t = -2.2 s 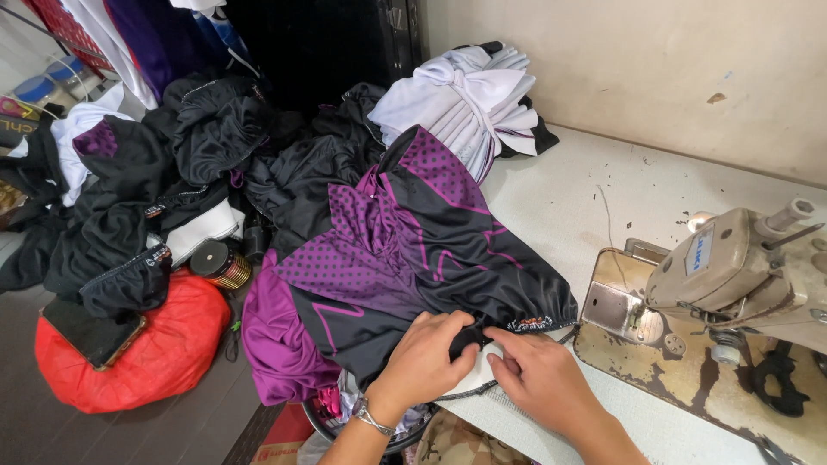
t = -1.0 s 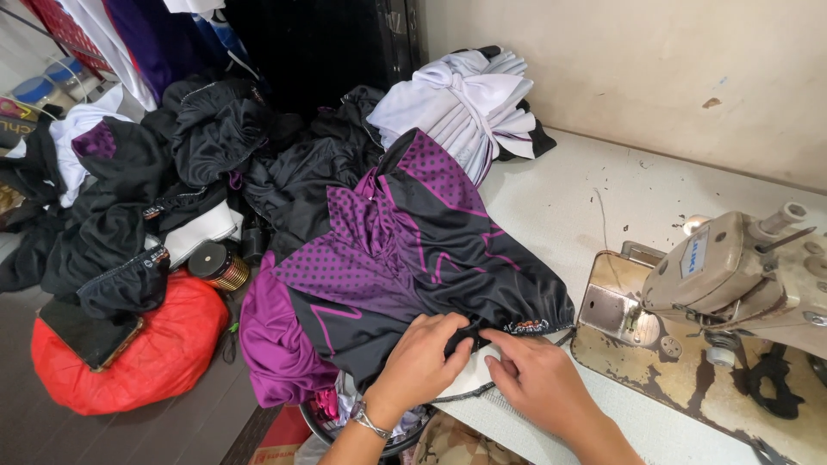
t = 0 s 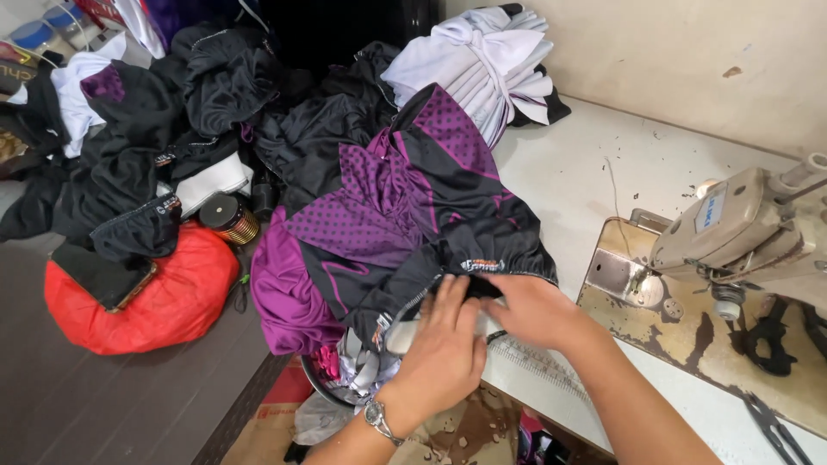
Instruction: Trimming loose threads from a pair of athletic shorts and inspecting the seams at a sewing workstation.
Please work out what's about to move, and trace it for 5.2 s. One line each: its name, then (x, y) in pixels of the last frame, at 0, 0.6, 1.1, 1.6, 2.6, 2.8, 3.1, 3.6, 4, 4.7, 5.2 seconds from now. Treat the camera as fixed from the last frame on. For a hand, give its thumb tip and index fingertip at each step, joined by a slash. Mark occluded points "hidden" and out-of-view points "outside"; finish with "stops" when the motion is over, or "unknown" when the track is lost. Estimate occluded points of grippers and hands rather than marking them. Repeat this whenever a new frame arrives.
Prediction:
black and purple athletic shorts: (420, 226) (422, 223) (425, 228) (428, 231) (430, 237) (432, 241) (434, 239) (434, 243) (434, 245) (436, 250) (432, 253)
left hand: (481, 339)/(476, 301) (429, 302)/(433, 299) (449, 328)/(453, 329) (487, 333)/(475, 328) (498, 344)/(501, 314) (499, 347)/(500, 315) (504, 362)/(499, 331) (496, 363)/(478, 368) (487, 356)/(477, 361) (478, 364)/(475, 358) (466, 391)/(474, 366)
right hand: (489, 298)/(480, 282) (489, 340)/(481, 279) (491, 344)/(475, 277) (495, 340)/(502, 319) (527, 313)/(524, 315) (526, 325)/(523, 319) (519, 330)/(502, 305) (520, 363)/(541, 366) (514, 362)/(542, 378) (511, 367)/(521, 345) (500, 389)/(498, 351)

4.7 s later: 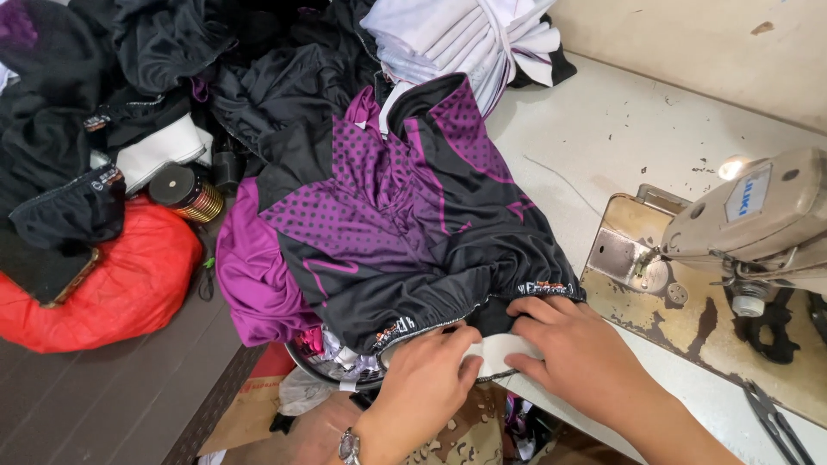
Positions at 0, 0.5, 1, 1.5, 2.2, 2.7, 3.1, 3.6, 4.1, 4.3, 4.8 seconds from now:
left hand: (473, 360)/(470, 353) (459, 389)/(469, 362) (468, 386)/(466, 367) (463, 393)/(470, 370) (468, 391)/(467, 326) (471, 391)/(464, 356) (476, 367)/(463, 371) (464, 327)/(468, 307) (467, 350)/(471, 332) (466, 352)/(471, 325) (458, 328)/(455, 322)
right hand: (508, 361)/(518, 335) (497, 388)/(496, 347) (522, 441)/(529, 430) (514, 404)/(499, 374) (510, 386)/(506, 344) (505, 391)/(496, 345) (537, 353)/(521, 337) (501, 322)/(485, 253) (501, 344)/(470, 278) (509, 334)/(507, 325) (500, 321)/(524, 331)

